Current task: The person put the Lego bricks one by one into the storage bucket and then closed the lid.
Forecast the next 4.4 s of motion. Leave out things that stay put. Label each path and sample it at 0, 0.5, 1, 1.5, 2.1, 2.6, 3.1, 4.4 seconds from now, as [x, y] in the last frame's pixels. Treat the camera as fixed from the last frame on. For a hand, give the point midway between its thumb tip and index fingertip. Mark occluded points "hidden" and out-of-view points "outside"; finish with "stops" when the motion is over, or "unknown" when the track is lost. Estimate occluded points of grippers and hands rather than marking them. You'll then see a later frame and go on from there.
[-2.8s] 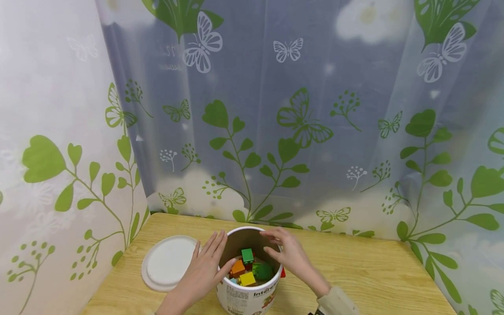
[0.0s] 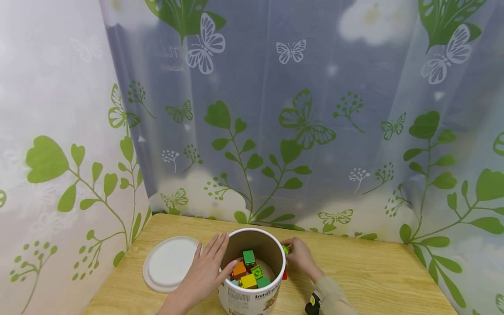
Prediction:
lime green Lego brick: [286, 249] [290, 242] [292, 239] [290, 233] [276, 233] [255, 245] [245, 257] hidden
right hand: [279, 245] [286, 239] [288, 235] [286, 230] [271, 230] [252, 241] [244, 248] [277, 228]

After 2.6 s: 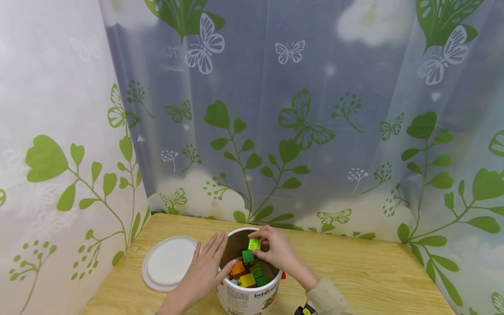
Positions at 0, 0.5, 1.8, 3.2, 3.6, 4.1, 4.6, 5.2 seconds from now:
lime green Lego brick: [254, 244] [244, 257] hidden hidden hidden hidden hidden hidden
red Lego brick: [283, 276] [283, 276] [283, 276] [284, 273] [287, 267] [292, 253] [291, 241] [281, 234]
right hand: [251, 240] [243, 248] [276, 228] [278, 268] [283, 263] [289, 248] [287, 237] [277, 231]

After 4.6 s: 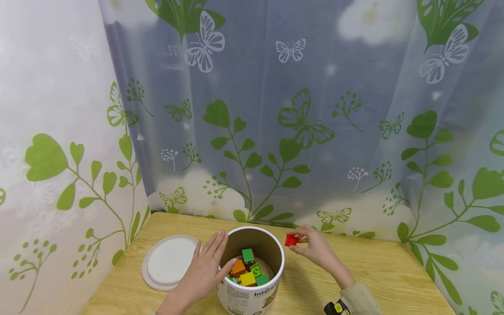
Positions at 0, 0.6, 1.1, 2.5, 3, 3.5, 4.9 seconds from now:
red Lego brick: [291, 240] [281, 233] [260, 241] hidden hidden hidden [224, 269]
right hand: [287, 236] [277, 230] [257, 238] [242, 245] [249, 237] [242, 241] [182, 272]

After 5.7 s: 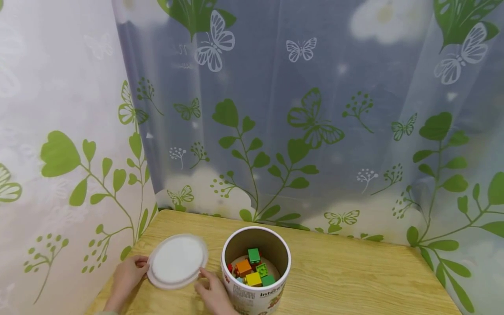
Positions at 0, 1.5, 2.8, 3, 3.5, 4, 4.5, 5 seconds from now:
round white bucket lid: [177, 261] [163, 261] [207, 240] [219, 238] [246, 237] [256, 240] stops
left hand: [154, 257] [141, 244] [179, 223] [190, 222] [216, 220] [227, 221] stops
right hand: [200, 269] [197, 253] [242, 231] [253, 230] [277, 232] [287, 235] [292, 235] [293, 237]

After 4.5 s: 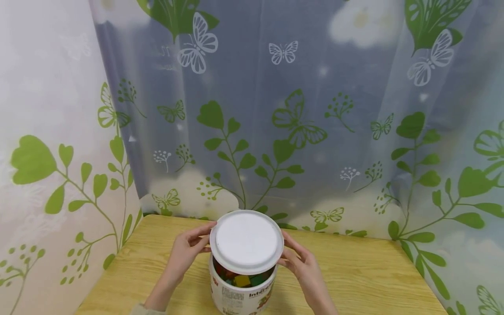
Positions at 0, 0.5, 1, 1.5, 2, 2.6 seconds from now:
round white bucket lid: [247, 242] [246, 239] [243, 231] [244, 239] [244, 247] [243, 257]
left hand: [216, 226] [215, 225] [212, 222] [214, 222] [215, 229] [216, 239]
right hand: [279, 234] [280, 236] [278, 237] [279, 232] [277, 240] [276, 248]

